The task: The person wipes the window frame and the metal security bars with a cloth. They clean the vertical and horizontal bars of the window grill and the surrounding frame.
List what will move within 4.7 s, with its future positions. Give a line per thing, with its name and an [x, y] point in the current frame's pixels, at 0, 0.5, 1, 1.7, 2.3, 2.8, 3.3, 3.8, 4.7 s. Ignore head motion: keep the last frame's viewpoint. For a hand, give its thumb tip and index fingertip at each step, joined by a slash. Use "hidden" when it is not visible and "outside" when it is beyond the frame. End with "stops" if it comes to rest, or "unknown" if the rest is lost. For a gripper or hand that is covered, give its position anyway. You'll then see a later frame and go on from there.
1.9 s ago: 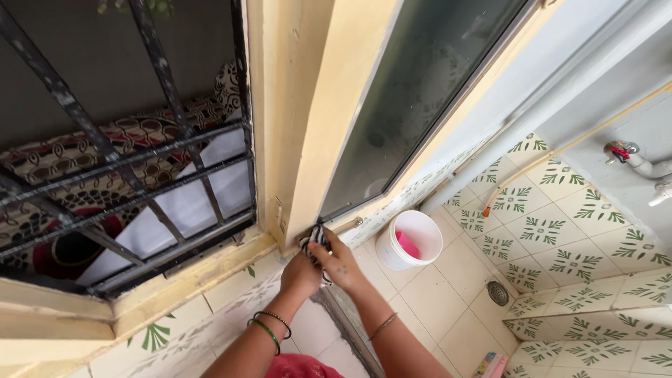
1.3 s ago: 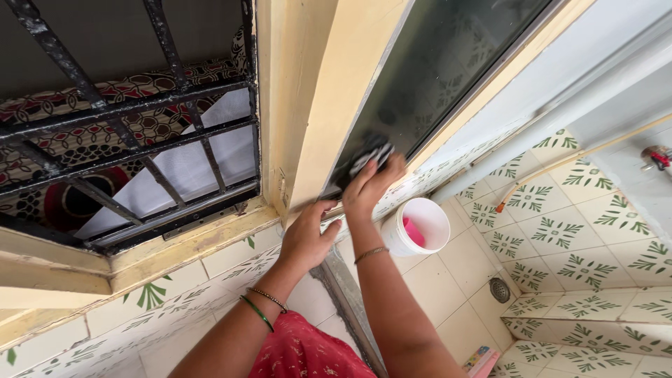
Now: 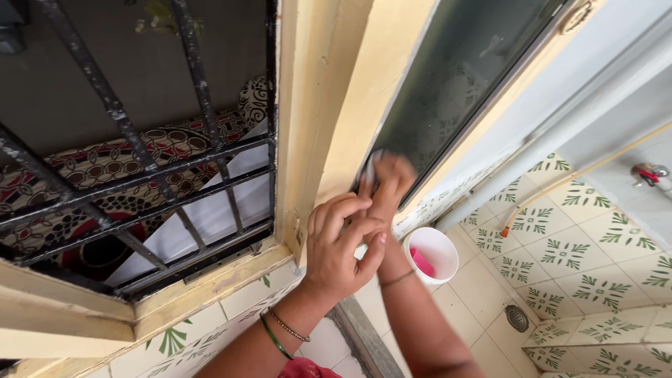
black-and-white striped cloth: [374, 168] [471, 6] [477, 90] [373, 232] [341, 263] [349, 179] outside [394, 144] [317, 261]
cream window shutter with frosted glass: [452, 105] [427, 103] [416, 128] [399, 160] stops
left hand: [380, 233]/[378, 223] [407, 244]/[402, 223] [375, 262]/[366, 246] [344, 304]/[332, 295] [324, 309]/[313, 293] [326, 234]/[323, 211] [469, 28]/outside [385, 195]/[371, 136] [321, 285]/[304, 259]
right hand: [362, 178]/[375, 161] [478, 4]/outside [474, 102]/[507, 84] [370, 244]/[380, 230] [337, 267]/[349, 256] [324, 184]/[354, 182] outside [382, 143]/[451, 115] [311, 267]/[338, 245]

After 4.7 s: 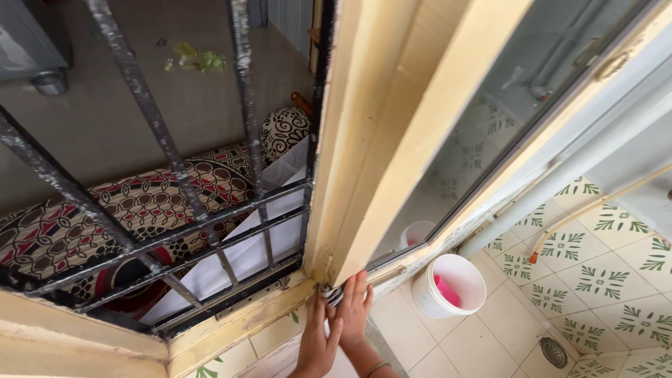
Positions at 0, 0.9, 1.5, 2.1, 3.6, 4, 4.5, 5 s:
black-and-white striped cloth: [332, 295] [490, 99] [469, 168] [411, 264] [365, 283] [409, 262] [427, 301] outside
cream window shutter with frosted glass: [488, 131] [347, 132] [325, 167] [305, 215] [345, 201] [361, 190] [406, 186] [455, 199]
left hand: [338, 321]/[318, 295] [470, 240]/[460, 204] [460, 280]/[448, 225] [378, 356]/[370, 339] [328, 313]/[335, 317] [332, 315]/[339, 321] [346, 323]/[342, 315] [311, 335]/[307, 319]
right hand: [326, 302]/[353, 277] [494, 106]/[510, 95] [468, 173]/[478, 165] [405, 269]/[421, 261] [368, 294]/[364, 287] [414, 271]/[412, 242] [437, 299]/[440, 270] outside

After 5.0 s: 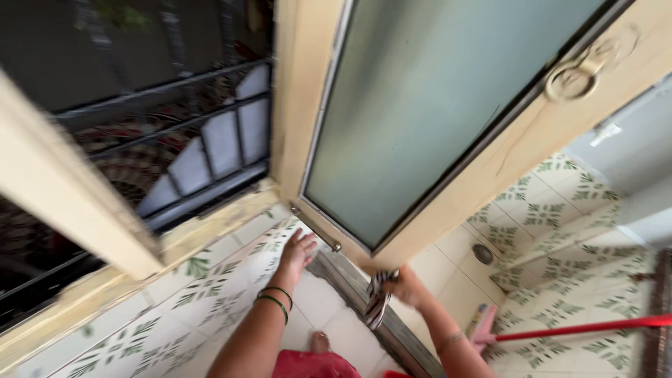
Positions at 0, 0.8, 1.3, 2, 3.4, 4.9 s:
black-and-white striped cloth: [379, 295] [174, 345] [225, 205] [294, 260] [449, 229] [492, 331]
cream window shutter with frosted glass: [430, 110] [175, 114] [88, 165] [81, 373] stops
cream window shutter with frosted glass: hidden [307, 79] [271, 82] [325, 147] [519, 124] [453, 175]
left hand: [307, 238]/[303, 229] [105, 295]/[115, 286] [98, 295]/[74, 316] [245, 272]/[250, 253] [388, 210]/[375, 202] [497, 333]/[498, 314]
right hand: [386, 287]/[383, 268] [192, 326]/[187, 309] [208, 177]/[247, 162] [295, 232]/[317, 211] [471, 209]/[498, 212] [516, 321]/[515, 323]

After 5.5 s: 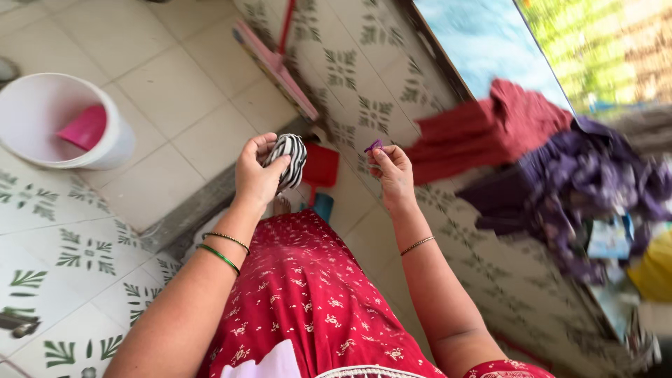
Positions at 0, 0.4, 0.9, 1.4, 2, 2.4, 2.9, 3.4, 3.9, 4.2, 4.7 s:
black-and-white striped cloth: [288, 161] [344, 156] [336, 152] [246, 189] outside outside outside outside outside outside outside
small purple scrap: [374, 147] [398, 161] hidden hidden hidden hidden hidden hidden hidden hidden hidden
left hand: [287, 158]/[277, 140] [344, 154]/[336, 137] [337, 149]/[327, 136] [224, 176]/[218, 168] outside outside outside outside outside outside outside
right hand: [378, 151]/[380, 155] [400, 163]/[398, 164] [390, 148]/[387, 139] [299, 175]/[290, 163] outside outside outside outside outside outside outside

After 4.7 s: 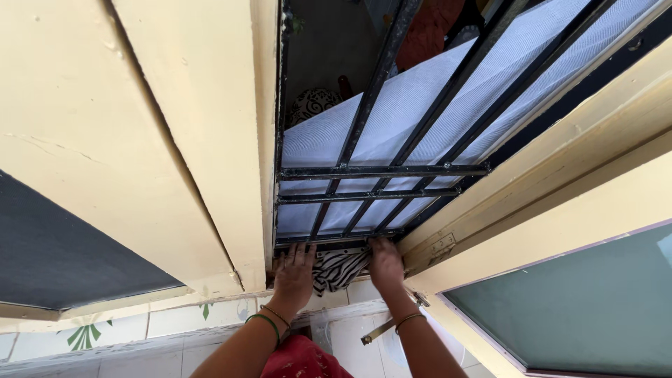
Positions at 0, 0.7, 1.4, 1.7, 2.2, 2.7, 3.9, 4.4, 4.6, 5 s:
black-and-white striped cloth: [338, 268] [334, 265] [317, 248] [318, 249] [335, 263] [345, 259] [325, 273] [303, 281] [275, 293] [287, 293]
left hand: [310, 276]/[311, 243] [307, 286]/[308, 278] [307, 294]/[307, 280] [310, 295]/[306, 285] [310, 298]/[312, 273] [310, 305]/[310, 274] [304, 295]/[301, 289] [287, 297]/[283, 291] [276, 302]/[271, 296] [275, 301]/[271, 295]
right hand: [373, 256]/[368, 241] [329, 259]/[317, 243] [302, 256]/[284, 247] [305, 264]/[289, 253] [363, 244]/[372, 249] [382, 248]/[389, 241] [338, 253]/[341, 240] [317, 255]/[316, 244] [281, 280]/[276, 256] [297, 287]/[287, 274]

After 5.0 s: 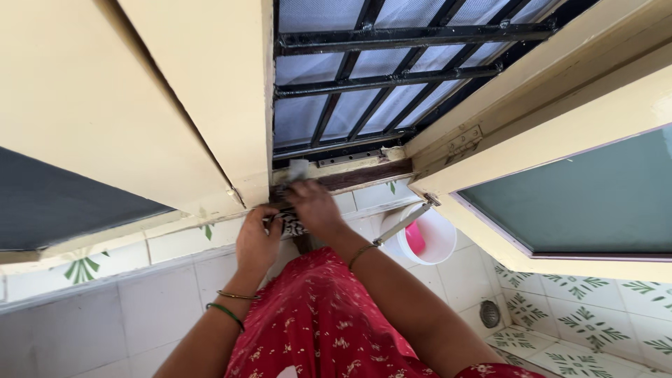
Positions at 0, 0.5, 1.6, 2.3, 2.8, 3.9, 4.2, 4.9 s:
black-and-white striped cloth: [291, 213] [298, 207] [324, 175] [322, 177] [325, 176] [319, 182] [321, 181] [323, 143]
left hand: [279, 222]/[274, 216] [286, 216]/[282, 212] [314, 184]/[303, 134] [301, 185]/[301, 140] [300, 176]/[301, 137] [316, 202]/[302, 137] [314, 202]/[303, 140] [318, 189]/[302, 149]
right hand: [300, 207]/[289, 193] [305, 192]/[298, 175] [323, 145]/[324, 141] [333, 154]/[333, 151] [338, 163]/[331, 142] [330, 158]/[327, 144] [334, 159]/[333, 144] [342, 123]/[350, 107]

